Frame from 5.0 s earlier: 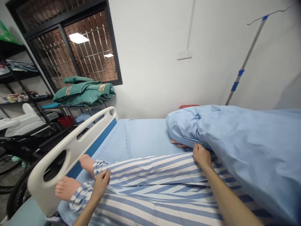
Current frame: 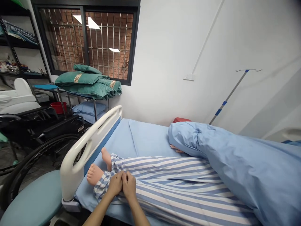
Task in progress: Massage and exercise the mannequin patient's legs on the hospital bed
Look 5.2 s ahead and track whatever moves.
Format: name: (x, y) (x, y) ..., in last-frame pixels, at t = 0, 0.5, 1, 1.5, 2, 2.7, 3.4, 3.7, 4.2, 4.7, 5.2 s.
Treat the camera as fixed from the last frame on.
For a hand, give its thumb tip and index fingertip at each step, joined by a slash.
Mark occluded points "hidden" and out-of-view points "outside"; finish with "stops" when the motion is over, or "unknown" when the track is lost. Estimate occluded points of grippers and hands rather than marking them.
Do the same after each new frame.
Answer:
left hand: (122, 175)/(124, 176) (125, 171)/(125, 176) (125, 171)/(125, 175) (125, 172)/(125, 176) (125, 171)/(125, 175) (126, 168)/(127, 175) (128, 171)/(130, 178) (131, 170)/(132, 176) (134, 173)/(135, 177) (137, 175)/(136, 182) (138, 175)/(136, 182)
right hand: (124, 171)/(123, 180) (128, 170)/(125, 177) (128, 171)/(124, 177) (129, 170)/(124, 177) (128, 170)/(124, 176) (130, 170)/(125, 176) (132, 170)/(128, 176) (134, 171)/(130, 177) (138, 170)/(133, 176) (144, 174)/(140, 180) (145, 174)/(141, 180)

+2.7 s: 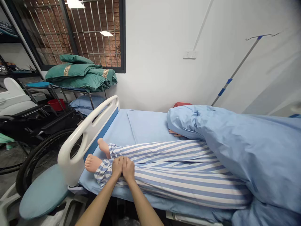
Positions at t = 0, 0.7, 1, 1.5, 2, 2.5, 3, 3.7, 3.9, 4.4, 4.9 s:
left hand: (122, 156)/(124, 162) (125, 158)/(127, 164) (127, 157)/(128, 163) (130, 159)/(131, 163) (133, 161)/(133, 167) (134, 161)/(133, 167) (139, 157)/(140, 163) (140, 158)/(141, 165) (140, 159)/(142, 166) (151, 158)/(152, 166) (152, 162)/(154, 168)
right hand: (125, 157)/(122, 163) (128, 157)/(125, 163) (130, 158)/(126, 164) (134, 156)/(129, 163) (139, 160)/(137, 165) (141, 160)/(137, 165) (143, 159)/(138, 164) (147, 158)/(144, 165) (149, 161)/(146, 167) (155, 159)/(152, 166) (158, 158)/(155, 166)

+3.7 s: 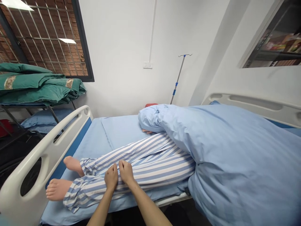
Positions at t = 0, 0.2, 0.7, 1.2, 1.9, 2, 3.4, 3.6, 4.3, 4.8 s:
mannequin's left leg in striped pajamas: (127, 179) (128, 180) (129, 178) (130, 178) (131, 178) (131, 179) (132, 180) (133, 180) stops
left hand: (115, 165)/(118, 170) (116, 165)/(118, 171) (124, 161)/(126, 168) (127, 164)/(129, 169) (131, 159)/(133, 166) (131, 161)/(133, 168) (139, 162)/(141, 163) (141, 162)/(142, 166) (145, 157)/(147, 164) (144, 159)/(146, 165)
right hand: (121, 162)/(119, 169) (123, 164)/(121, 172) (128, 160)/(127, 168) (130, 159)/(128, 167) (134, 160)/(131, 166) (134, 160)/(131, 167) (143, 158)/(140, 166) (144, 158)/(142, 164) (149, 157)/(146, 164) (148, 157)/(145, 164)

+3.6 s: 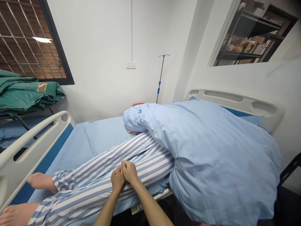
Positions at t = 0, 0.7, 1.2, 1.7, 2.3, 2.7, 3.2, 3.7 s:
mannequin's left leg in striped pajamas: (112, 188) (114, 186) (114, 187) (113, 187) (116, 187) (116, 187) (118, 185) (118, 184)
left hand: (122, 167)/(124, 170) (125, 160)/(127, 167) (125, 163)/(128, 168) (127, 163)/(129, 169) (133, 161)/(135, 165) (135, 162)/(136, 164) (137, 157)/(140, 162) (140, 159)/(142, 162)
right hand: (124, 161)/(122, 169) (129, 160)/(126, 167) (128, 160)/(126, 167) (131, 161)/(130, 166) (136, 157)/(134, 164) (136, 155)/(136, 163) (141, 155)/(139, 162) (143, 153)/(142, 160)

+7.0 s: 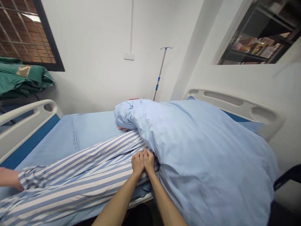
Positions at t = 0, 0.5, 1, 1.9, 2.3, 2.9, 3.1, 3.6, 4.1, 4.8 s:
mannequin's left leg in striped pajamas: (96, 187) (92, 188) (82, 194) (78, 197) (76, 193) (72, 196) (72, 196) (73, 195) stops
left hand: (142, 152)/(144, 158) (141, 153)/(145, 159) (71, 171)/(69, 182) (39, 189)/(42, 194) (35, 190)/(41, 187) (33, 179)/(33, 187) (36, 183)/(38, 191) (41, 184)/(44, 190) (45, 177)/(46, 183) (50, 182)/(54, 187)
right hand: (145, 149)/(143, 156) (147, 149)/(145, 153) (147, 151)/(146, 153) (108, 158)/(111, 165) (22, 190)/(21, 201) (33, 184)/(29, 195) (35, 182)/(31, 194) (36, 183)/(34, 193) (46, 179)/(41, 190) (46, 178)/(44, 189)

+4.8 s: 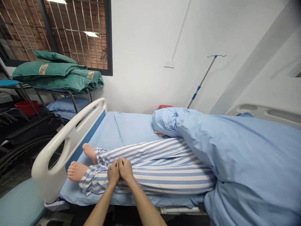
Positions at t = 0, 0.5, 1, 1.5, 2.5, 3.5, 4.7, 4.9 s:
mannequin's left leg in striped pajamas: (136, 178) (138, 179) (137, 177) (138, 177) (138, 176) (140, 177) (142, 179) (143, 178)
left hand: (118, 162)/(120, 167) (124, 157)/(124, 163) (123, 161)/(124, 166) (126, 160)/(127, 166) (133, 161)/(133, 167) (139, 160)/(140, 167) (146, 160)/(147, 167) (146, 160)/(147, 167)
right hand: (121, 159)/(118, 166) (127, 158)/(122, 164) (127, 156)/(124, 165) (130, 160)/(126, 166) (136, 158)/(134, 165) (143, 157)/(141, 165) (149, 158)/(148, 164) (149, 157)/(148, 164)

